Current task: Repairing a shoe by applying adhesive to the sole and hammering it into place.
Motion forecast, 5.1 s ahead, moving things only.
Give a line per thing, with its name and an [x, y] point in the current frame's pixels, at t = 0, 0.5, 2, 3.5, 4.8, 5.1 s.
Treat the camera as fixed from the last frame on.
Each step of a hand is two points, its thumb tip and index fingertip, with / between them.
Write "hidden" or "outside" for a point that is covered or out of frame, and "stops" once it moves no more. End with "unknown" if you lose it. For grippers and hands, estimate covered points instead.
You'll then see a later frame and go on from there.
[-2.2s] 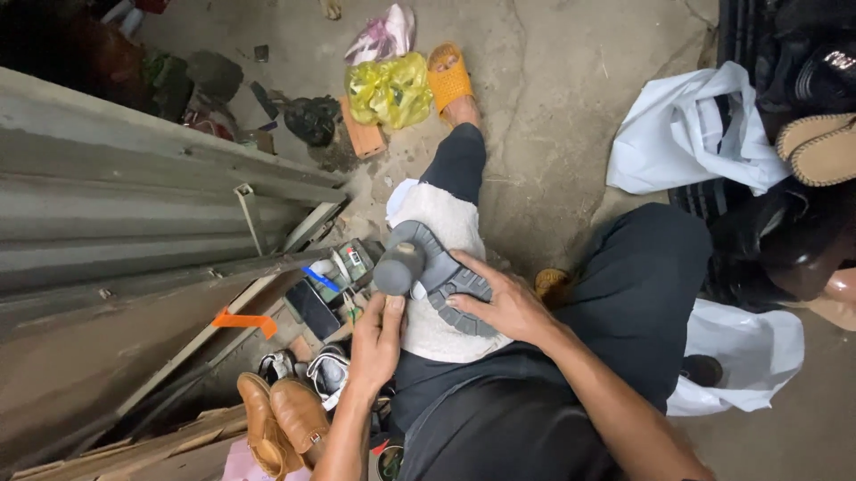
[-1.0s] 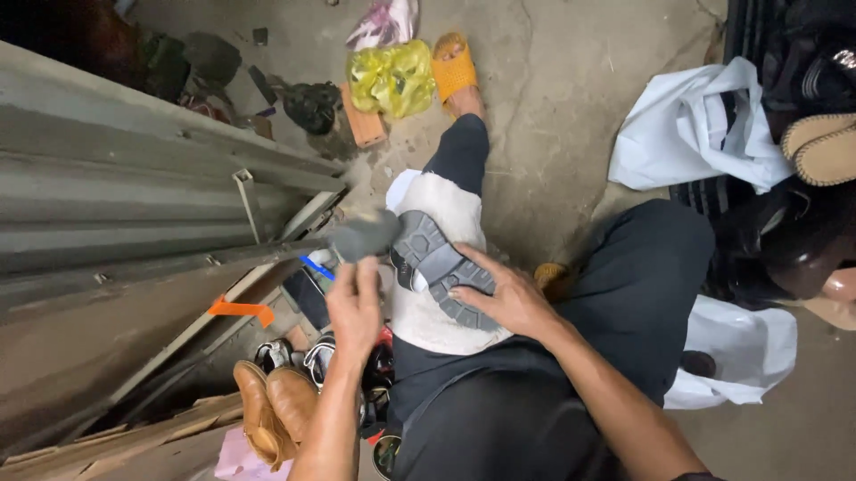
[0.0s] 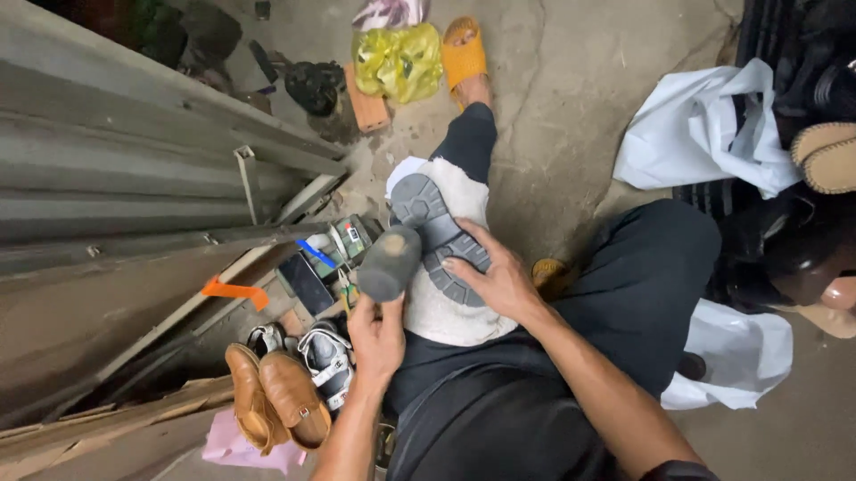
black rubber mallet: [389, 263] [380, 237] [413, 259] [421, 264] stops
black sandal with gray sole: [440, 238] [440, 208] [451, 206] [466, 197] stops
left hand: [396, 290]/[398, 295] [388, 266]/[395, 279] [411, 287]/[415, 281] [414, 295]/[420, 288] [412, 290]/[420, 279] [414, 293]/[420, 281]
right hand: [443, 265]/[455, 221] [445, 226]/[461, 192] [426, 178]/[455, 171] [475, 158]/[508, 149] [478, 166]/[527, 166] [481, 166]/[528, 166]

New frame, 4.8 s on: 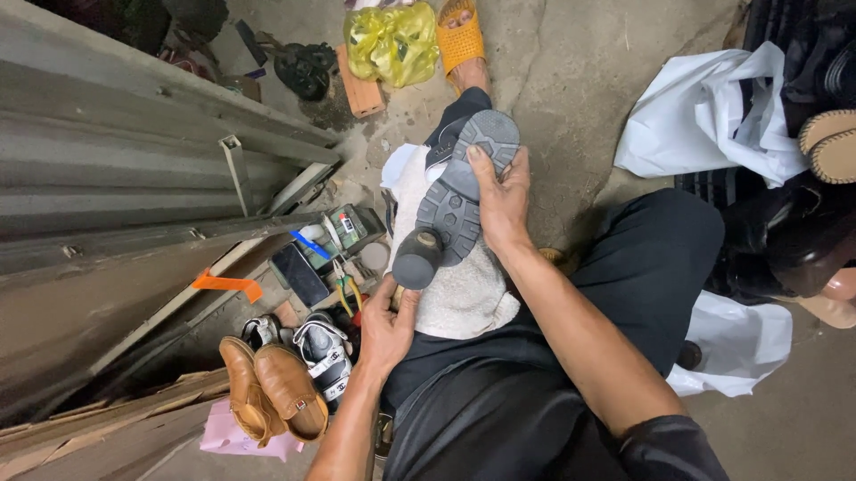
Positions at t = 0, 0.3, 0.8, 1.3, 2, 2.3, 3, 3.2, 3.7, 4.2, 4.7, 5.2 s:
black rubber mallet: [417, 259] [419, 259] [419, 259] [417, 261] [384, 257] [395, 267] [400, 246] [405, 252] [386, 249] [378, 249] [392, 246] [379, 256]
black sandal with gray sole: [464, 187] [465, 187] [467, 188] [466, 188] [476, 192] [477, 194] [481, 192] [488, 193] [483, 200] [477, 235] [469, 246] [467, 247]
left hand: [406, 283]/[414, 271] [408, 286]/[415, 273] [412, 283]/[419, 286] [413, 285]/[418, 283] [391, 287]/[392, 282] [400, 294]/[399, 300] [401, 271]/[405, 258] [403, 277]/[403, 290] [395, 272]/[393, 281] [381, 276]/[386, 279] [389, 272]/[392, 256] [385, 284]/[380, 302]
right hand: [476, 153]/[527, 151] [478, 153]/[527, 151] [477, 152]/[523, 150] [482, 156]/[525, 150] [485, 150]/[543, 144] [492, 162]/[544, 151] [500, 163]/[532, 149] [509, 166]/[547, 151] [503, 182]/[541, 157] [499, 244]/[536, 226] [462, 270]/[473, 210] [460, 273]/[478, 211]

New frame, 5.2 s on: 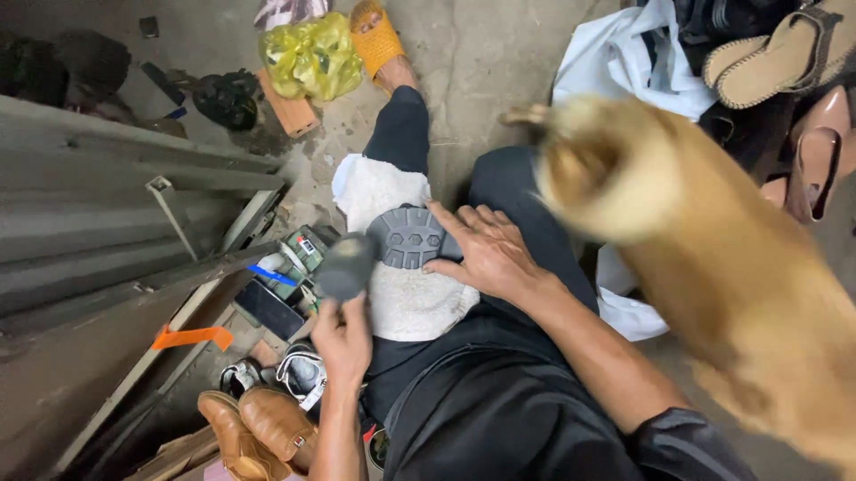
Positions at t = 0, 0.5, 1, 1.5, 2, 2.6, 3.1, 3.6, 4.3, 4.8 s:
black rubber mallet: [344, 269] [349, 277] [372, 261] [373, 259] [388, 263] [387, 250] [408, 269] [362, 266] [374, 273] [364, 242]
black sandal with gray sole: [428, 238] [435, 245] [470, 251] [470, 251] [470, 251] [458, 252] [458, 247] [436, 229] [421, 245] [472, 201]
small white plastic bag: [626, 297] [626, 297] [626, 297] [676, 321] [662, 270] stops
left hand: [357, 295]/[356, 314] [361, 308]/[360, 304] [379, 289]/[375, 279] [382, 286]/[377, 275] [393, 288]/[396, 284] [382, 282]/[389, 276] [398, 303]/[403, 300] [372, 294]/[374, 305] [388, 299]/[382, 318] [370, 264]/[376, 286]
right hand: [428, 266]/[432, 201] [424, 277]/[441, 208] [687, 247]/[756, 247] [769, 327]/[766, 355] [582, 240]/[593, 215] [451, 247]/[461, 214] [444, 245]/[466, 217] [442, 222]/[437, 218] [428, 241]/[440, 226] [468, 189]/[488, 189]

